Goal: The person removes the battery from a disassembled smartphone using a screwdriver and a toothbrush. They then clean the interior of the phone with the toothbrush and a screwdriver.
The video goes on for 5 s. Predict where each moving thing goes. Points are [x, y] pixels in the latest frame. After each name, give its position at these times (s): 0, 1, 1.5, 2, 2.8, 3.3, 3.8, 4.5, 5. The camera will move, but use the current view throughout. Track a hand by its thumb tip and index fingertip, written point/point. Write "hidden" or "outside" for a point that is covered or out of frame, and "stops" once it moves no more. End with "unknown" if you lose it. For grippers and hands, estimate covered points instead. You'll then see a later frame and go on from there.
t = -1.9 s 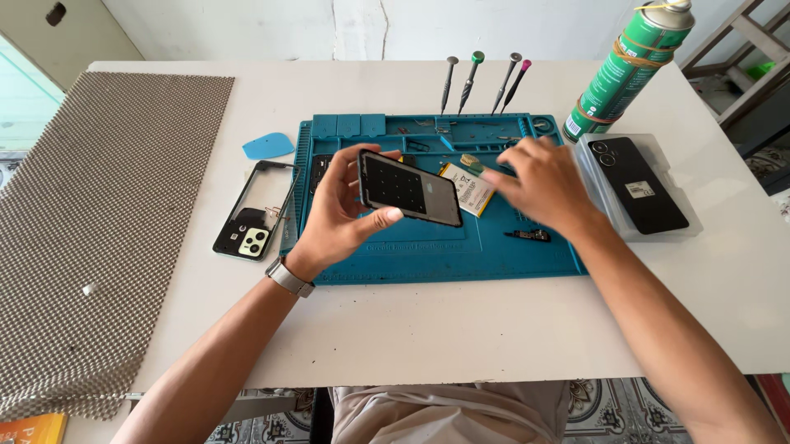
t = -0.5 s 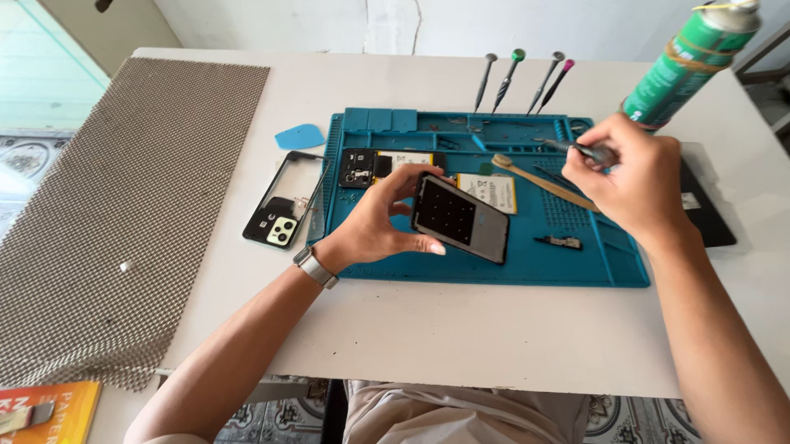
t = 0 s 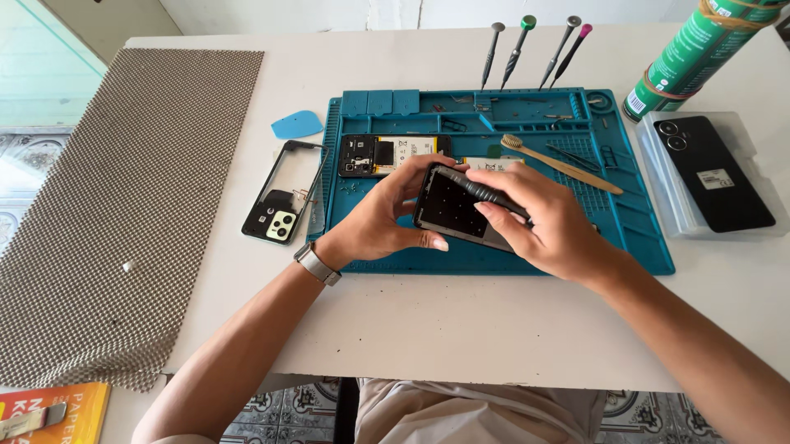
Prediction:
black and grey phone mid-frame: [469, 210] [466, 209] [467, 205] [459, 200] [457, 195] [450, 195] [449, 195] [447, 194] [438, 190]
dark grey precision screwdriver: [484, 194] [479, 203] [485, 188] [503, 194] [494, 192] [493, 189] [501, 191] [511, 196] [512, 199]
left hand: [442, 252]/[452, 165] [445, 253]/[454, 167] [459, 255]/[457, 156] [454, 249]/[447, 147] [451, 235]/[440, 140] [455, 238]/[440, 143] [452, 235]/[437, 143] [451, 231]/[436, 141] [442, 216]/[425, 136]
right hand: [481, 209]/[471, 174] [471, 218]/[462, 184] [487, 200]/[479, 163] [491, 199]/[483, 169] [483, 198]/[479, 172] [488, 192]/[474, 167] [492, 192]/[474, 168] [500, 198]/[477, 181] [495, 202]/[474, 187]

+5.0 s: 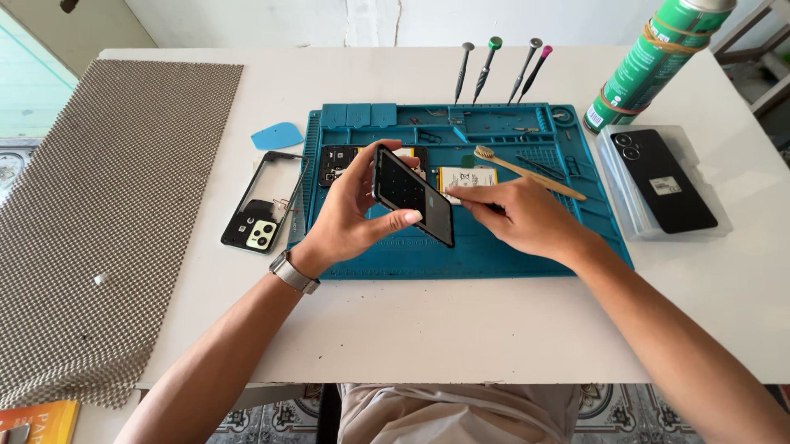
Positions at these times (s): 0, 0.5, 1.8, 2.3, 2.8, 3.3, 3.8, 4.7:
dark grey precision screwdriver: [484, 205] [481, 218] [471, 211] [470, 217] [468, 217] [470, 218] stops
left hand: [418, 221]/[400, 145] [406, 215]/[391, 142] [433, 258]/[409, 161] stops
right hand: [469, 207]/[449, 194] [469, 223]/[447, 212] [457, 214]/[437, 194] [455, 217]/[434, 198] [454, 216]/[433, 197] [455, 218]/[436, 202] [465, 227]/[447, 215] [462, 226]/[445, 213]

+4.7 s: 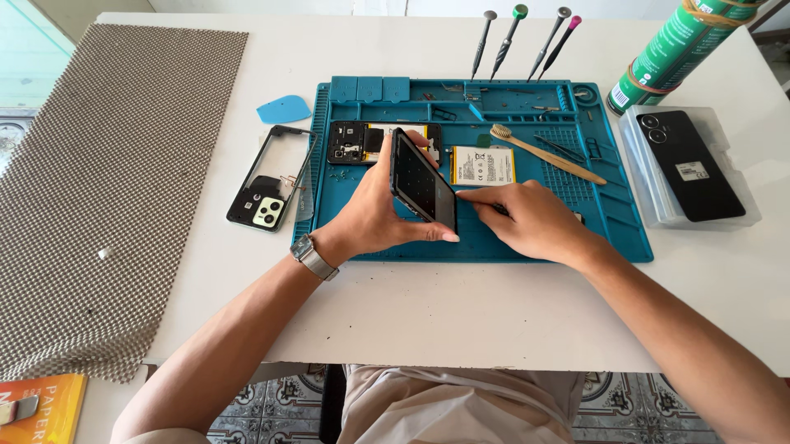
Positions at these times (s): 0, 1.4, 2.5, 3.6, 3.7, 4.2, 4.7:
black and grey phone mid-frame: [425, 185] [426, 185] [403, 161] [394, 193] [391, 190] [390, 176] [390, 177]
dark grey precision screwdriver: [494, 206] hidden [504, 177] [423, 191] [407, 187] [387, 190] [387, 192]
left hand: [450, 249]/[427, 140] [451, 245]/[427, 140] [361, 131]/[423, 136] [333, 137]/[412, 132] [330, 137]/[408, 128] [336, 137]/[408, 129] [337, 140]/[410, 131]
right hand: [479, 211]/[461, 197] [476, 231]/[474, 229] [537, 209]/[492, 147] [410, 199]/[404, 154] [393, 194]/[387, 152] [373, 193]/[367, 154] [371, 193]/[365, 158]

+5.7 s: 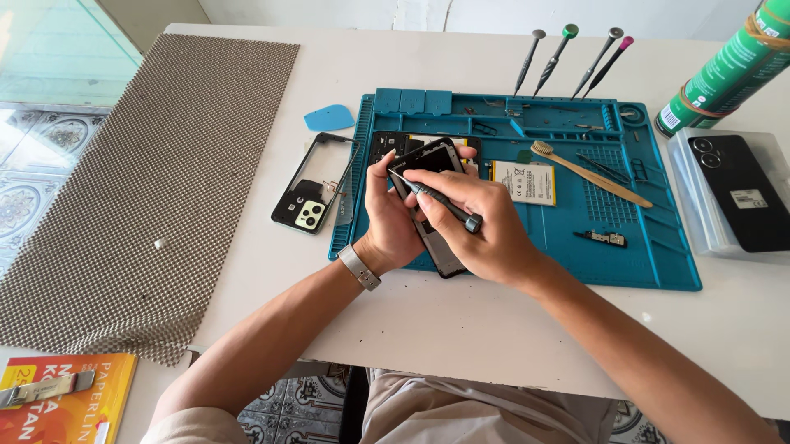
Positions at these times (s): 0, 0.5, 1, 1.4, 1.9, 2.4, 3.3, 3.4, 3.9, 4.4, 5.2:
black and grey phone mid-frame: [438, 206] [434, 203] [420, 191] [418, 187] [419, 188] [423, 190] [431, 190] stops
dark grey precision screwdriver: [438, 201] [450, 207] [454, 220] [459, 235] [469, 245] [477, 250] [475, 239] [478, 237] [491, 244] [441, 234] [439, 229]
left hand: [386, 151]/[464, 149] [382, 143]/[467, 146] [370, 141]/[453, 134] [360, 138]/[448, 136] [363, 139]/[447, 138] [367, 139]/[453, 140] [379, 139]/[470, 144] [379, 139]/[470, 144] [373, 142]/[460, 144] [371, 143]/[461, 155] [374, 144]/[466, 156]
right hand: [426, 204]/[408, 173] [434, 207]/[414, 188] [437, 218]/[417, 206] [443, 231]/[426, 228] [453, 238]/[434, 245] [458, 245]/[443, 256] [456, 239]/[446, 255] [459, 236]/[450, 253] [473, 242]/[458, 251] [427, 238]/[416, 201] [425, 235]/[414, 197]

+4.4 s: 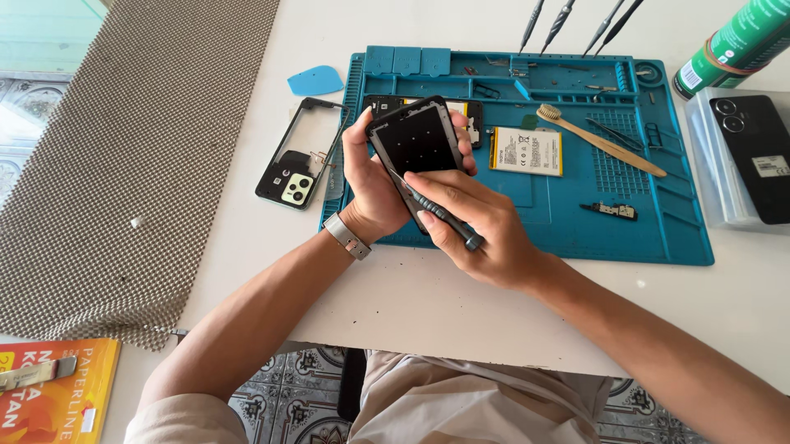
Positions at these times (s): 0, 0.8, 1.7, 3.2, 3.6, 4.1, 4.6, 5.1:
black and grey phone mid-frame: [422, 162] [427, 166] [428, 166] [484, 201] stops
dark grey precision screwdriver: [439, 212] [437, 207] [440, 209] [588, 132] [531, 162] [506, 179] stops
left hand: [361, 108]/[464, 121] [364, 109]/[469, 124] [365, 110]/[472, 123] [441, 242]/[451, 154] [443, 240]/[445, 158] [453, 265]/[434, 217] [469, 319]/[452, 210] [475, 325]/[455, 207]
right hand: [424, 217]/[412, 176] [422, 213]/[410, 171] [423, 213]/[411, 175] [569, 138]/[546, 136] [518, 161]/[502, 158] [492, 181]/[482, 174] stops

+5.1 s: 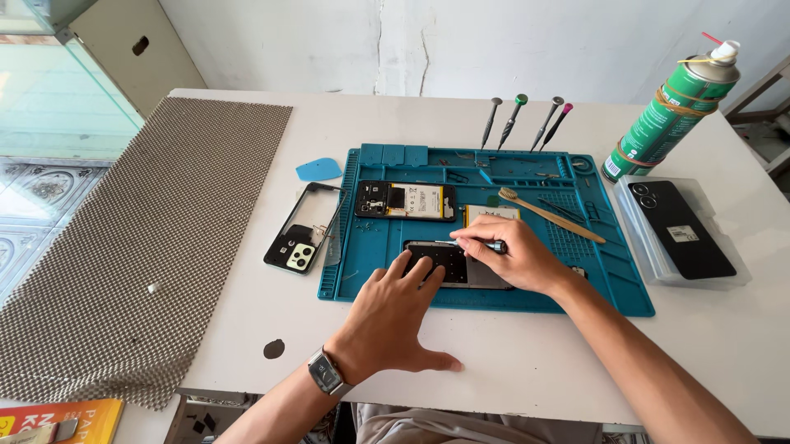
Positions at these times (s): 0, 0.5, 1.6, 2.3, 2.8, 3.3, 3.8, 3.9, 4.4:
dark grey precision screwdriver: [474, 244] [448, 249] [450, 247] [451, 249] [512, 237] [523, 222] [529, 221] [536, 218] [533, 224]
left hand: [456, 372]/[434, 269] [459, 379]/[435, 269] [458, 377]/[432, 269] [459, 376]/[432, 268] [460, 380]/[438, 271] [441, 308]/[435, 273] [440, 293]/[436, 269] stops
right hand: [462, 246]/[453, 240] [441, 256]/[432, 241] [438, 253]/[430, 240] [438, 254]/[431, 242] [499, 243]/[495, 234] [501, 221]/[503, 239] [514, 220]/[521, 242] [514, 217]/[515, 235] [512, 220]/[510, 234]

